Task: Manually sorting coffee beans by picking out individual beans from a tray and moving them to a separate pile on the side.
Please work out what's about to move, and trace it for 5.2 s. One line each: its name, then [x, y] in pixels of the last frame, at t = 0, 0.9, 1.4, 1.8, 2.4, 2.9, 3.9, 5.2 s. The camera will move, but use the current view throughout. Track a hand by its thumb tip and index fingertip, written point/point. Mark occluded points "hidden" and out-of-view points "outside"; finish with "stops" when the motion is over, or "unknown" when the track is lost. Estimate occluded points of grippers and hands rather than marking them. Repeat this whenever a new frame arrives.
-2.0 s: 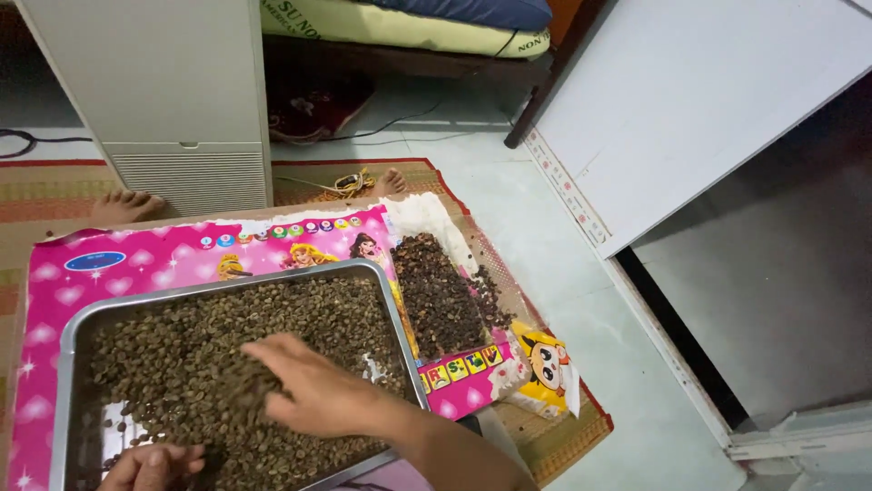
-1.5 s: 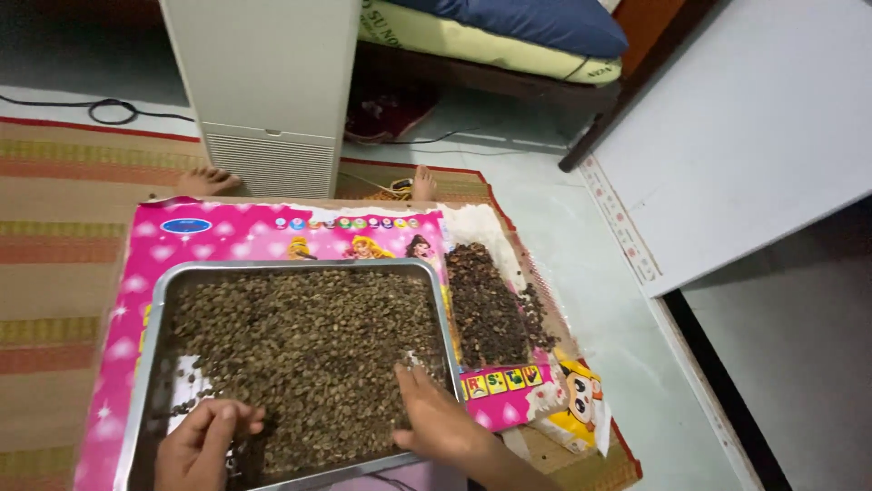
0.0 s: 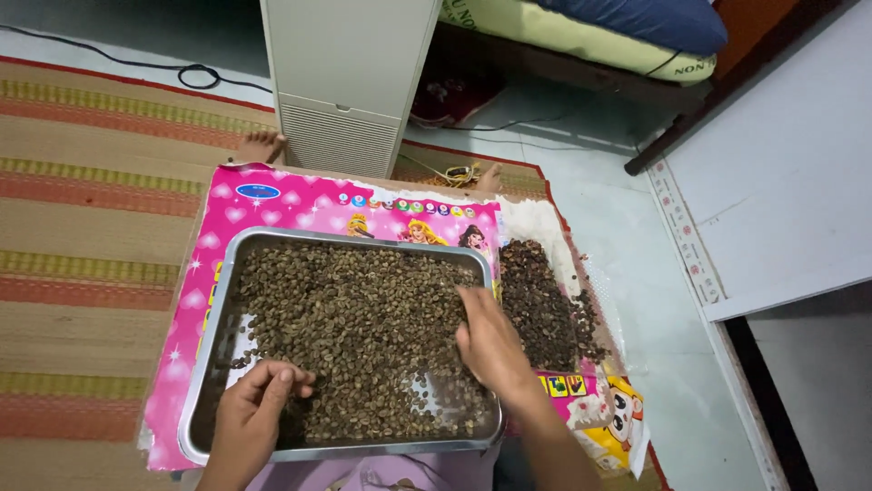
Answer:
left hand: [288, 376]/[303, 384] [292, 372]/[309, 380] [294, 373]/[309, 379] [297, 374]/[314, 382] [291, 372]/[296, 363] [297, 369]/[303, 353] [302, 374]/[311, 362] [298, 375]/[308, 363]
right hand: [464, 329]/[460, 287] [480, 324]/[470, 306] [458, 292]/[454, 263] [416, 340]/[396, 294] [480, 367]/[455, 325] [444, 366]/[431, 354] [384, 357]/[372, 348] [521, 322]/[515, 304]

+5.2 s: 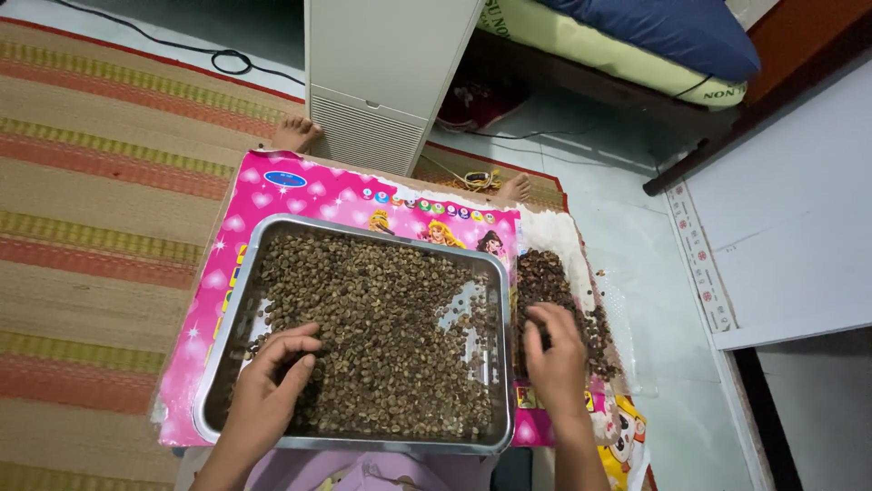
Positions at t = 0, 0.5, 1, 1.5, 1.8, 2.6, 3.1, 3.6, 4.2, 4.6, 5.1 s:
right hand: [532, 329]/[528, 310] [395, 341]/[387, 326] [419, 322]/[407, 321] [372, 337]/[364, 314] [364, 335]/[363, 312] [409, 300]/[382, 305] [409, 321]/[389, 301] [490, 311]/[476, 295] [487, 327]/[477, 311] [417, 322]/[408, 321] [415, 322]/[402, 319]

